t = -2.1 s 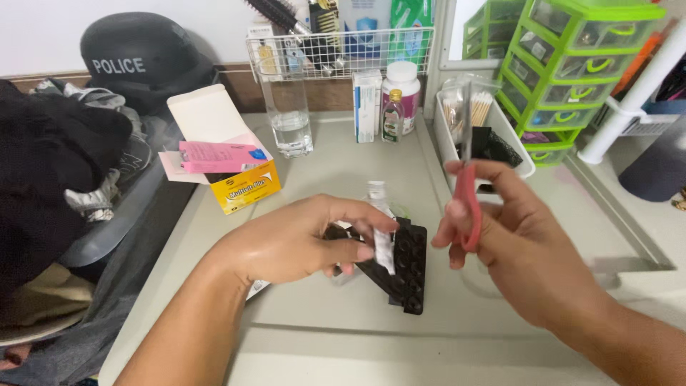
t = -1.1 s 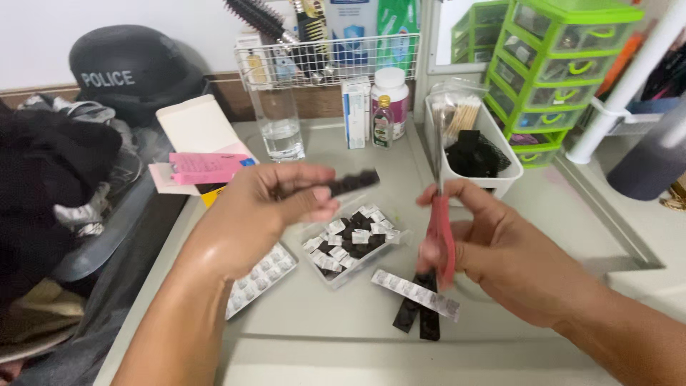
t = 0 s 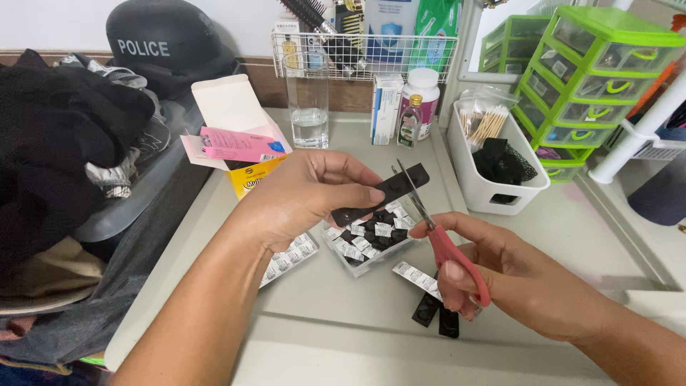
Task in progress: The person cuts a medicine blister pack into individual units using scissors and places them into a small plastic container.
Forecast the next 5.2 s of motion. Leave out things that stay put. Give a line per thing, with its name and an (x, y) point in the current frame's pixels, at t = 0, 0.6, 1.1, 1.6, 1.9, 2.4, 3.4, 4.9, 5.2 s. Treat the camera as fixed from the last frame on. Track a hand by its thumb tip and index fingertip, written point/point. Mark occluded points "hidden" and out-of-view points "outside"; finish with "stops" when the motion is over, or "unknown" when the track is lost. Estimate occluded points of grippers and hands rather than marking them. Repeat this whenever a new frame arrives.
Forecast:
red-handled scissors: (437, 236) (432, 240) (430, 245) (435, 241) (433, 242) (432, 242) (429, 246) stops
black and silver blister strip: (381, 194) (380, 199) (376, 206) (366, 211) (367, 183) (384, 198) (384, 203) stops
left hand: (376, 197)/(379, 189) (373, 204)/(377, 195) (371, 206)/(373, 199) (366, 206)/(370, 200) (367, 180)/(368, 177) (384, 195)/(378, 192) (387, 202)/(381, 200) (378, 205)/(381, 211) (376, 210)/(381, 212)
right hand: (439, 266)/(418, 238) (434, 270)/(418, 246) (431, 274)/(414, 252) (438, 269)/(421, 253) (444, 264)/(416, 246) (440, 270)/(415, 244) (432, 276)/(415, 256) (431, 268)/(410, 252) (432, 272)/(409, 254)

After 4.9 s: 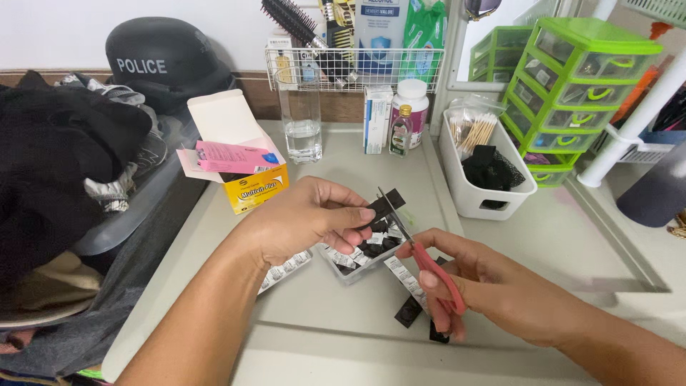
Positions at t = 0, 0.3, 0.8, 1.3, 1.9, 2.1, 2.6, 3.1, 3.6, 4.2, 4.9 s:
red-handled scissors: (418, 252) (417, 253) (420, 259) (421, 249) (417, 256) (415, 256) (415, 259) (437, 226) (451, 211) stops
black and silver blister strip: (407, 281) (407, 281) (407, 281) (407, 281) (407, 281) (407, 281) (407, 281) (407, 281) (407, 281) (407, 281) (391, 194)
left hand: (368, 214)/(372, 220) (367, 219)/(372, 221) (368, 219)/(373, 222) (366, 209)/(368, 217) (375, 210)/(366, 224) (374, 209)/(369, 222) (375, 211)/(369, 224) (360, 216)/(355, 220) (376, 232)/(377, 228) (391, 252)/(405, 239) (365, 198)/(369, 208)
right hand: (420, 275)/(401, 259) (421, 278)/(400, 261) (417, 285)/(406, 268) (427, 264)/(406, 258) (420, 283)/(398, 263) (419, 282)/(398, 265) (410, 286)/(395, 268) (435, 245)/(420, 230) (448, 225)/(428, 215) (451, 220)/(427, 210) (447, 225)/(424, 209)

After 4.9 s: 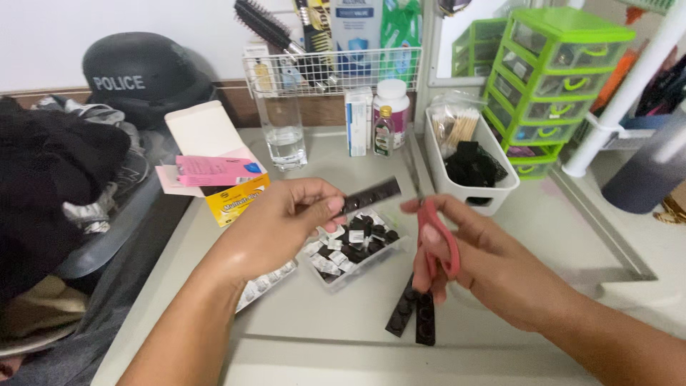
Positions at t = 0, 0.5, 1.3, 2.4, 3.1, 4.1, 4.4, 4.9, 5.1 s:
red-handled scissors: (427, 212) (400, 236) (397, 251) (400, 249) (394, 255) (397, 255) (397, 254) (394, 258) (393, 260)
black and silver blister strip: (362, 199) (346, 199) (344, 220) (336, 210) (347, 222) (344, 198) (361, 210) (356, 216) (356, 216)
left hand: (342, 204)/(348, 213) (333, 201)/(342, 210) (338, 219)/(345, 232) (334, 205)/(340, 217) (350, 218)/(355, 230) (338, 201)/(342, 207) (351, 212)/(354, 218) (351, 219)/(354, 225) (350, 218)/(353, 225)
right hand: (424, 226)/(403, 211) (402, 267)/(384, 237) (399, 272)/(380, 258) (404, 258)/(382, 254) (393, 281)/(382, 284) (397, 279)/(386, 279) (394, 281)/(384, 282) (394, 284)/(385, 289) (389, 290)/(387, 294)

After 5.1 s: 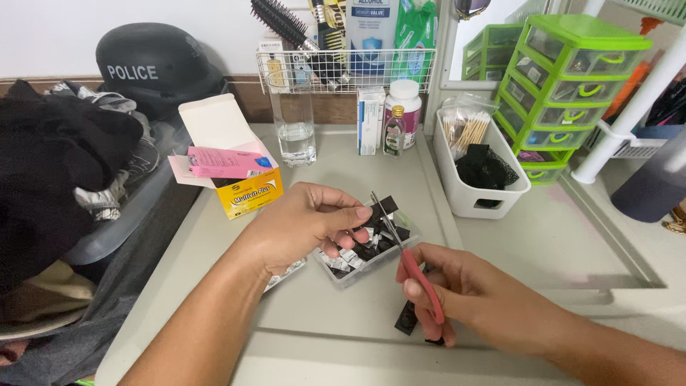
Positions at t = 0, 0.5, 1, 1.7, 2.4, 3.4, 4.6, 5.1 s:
red-handled scissors: (407, 257) (411, 252) (411, 256) (407, 260) (446, 211) (473, 194) (409, 258) (407, 260)
black and silver blister strip: (375, 211) (364, 196) (381, 204) (381, 209) hidden hidden hidden hidden
black and silver blister strip: (408, 316) (408, 316) (408, 316) (408, 316) (408, 316) (437, 265) (359, 225) (360, 228)
left hand: (365, 214)/(367, 221) (353, 187)/(348, 201) (363, 201)/(364, 210) (367, 205)/(370, 215) (370, 225)/(373, 210) (422, 278)/(413, 272) (366, 215)/(368, 230) (365, 219)/(367, 232)
right hand: (404, 286)/(400, 291) (407, 273)/(396, 283) (410, 288)/(394, 281) (398, 291)/(396, 291) (441, 220)/(424, 230) (473, 201)/(444, 205) (410, 285)/(401, 284) (409, 287)/(401, 285)

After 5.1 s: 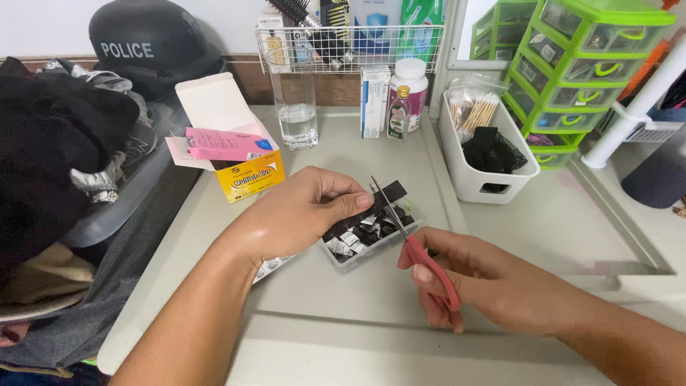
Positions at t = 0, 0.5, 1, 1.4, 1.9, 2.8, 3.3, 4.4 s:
black and silver blister strip: (366, 210) (363, 214) (346, 182) (363, 203) (365, 203) (371, 206) (372, 209) (363, 174)
left hand: (370, 202)/(371, 216) (372, 206)/(371, 220) (345, 184)/(356, 189) (361, 206)/(363, 215) (364, 204)/(363, 218) (369, 209)/(368, 223) (370, 212)/(368, 225) (355, 178)/(360, 193)
right hand: (414, 272)/(405, 270) (406, 285)/(401, 283) (404, 266)/(402, 282) (402, 276)/(398, 281) (416, 282)/(404, 277) (417, 273)/(409, 273) (414, 278)/(405, 281) (415, 267)/(407, 266)

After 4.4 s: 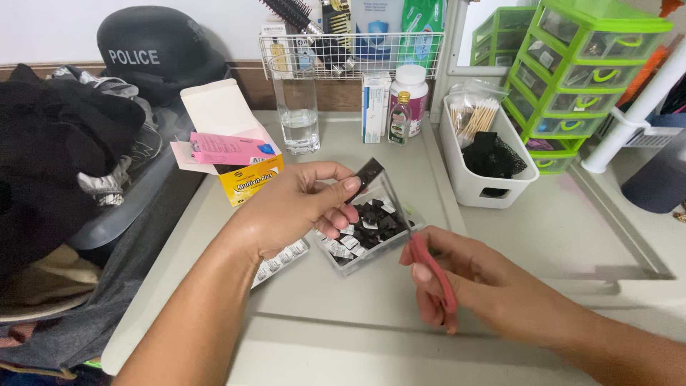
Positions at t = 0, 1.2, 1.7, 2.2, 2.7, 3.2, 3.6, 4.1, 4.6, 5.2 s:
red-handled scissors: (416, 242) (409, 249) (413, 248) (411, 252) (415, 248) (412, 251) (411, 249) (410, 254) (444, 208) (452, 202)
black and silver blister strip: (361, 178) (377, 206) (379, 205) (370, 217) (369, 198) (381, 205) (385, 206) (382, 207) hidden hidden
left hand: (354, 182)/(360, 197) (373, 208)/(371, 227) (363, 209)/(372, 217) (365, 225)/(366, 233) (357, 200)/(358, 210) (370, 207)/(370, 219) (372, 208)/(374, 219) (370, 208)/(373, 220) (350, 218)/(352, 211) (364, 216)/(377, 208)
right hand: (413, 270)/(406, 268) (409, 280)/(401, 281) (409, 278)/(406, 281) (404, 271)/(405, 285) (417, 266)/(401, 278) (414, 275)/(396, 281) (412, 272)/(397, 280) (406, 286)/(403, 290) (443, 216)/(423, 232) (450, 207)/(426, 224)

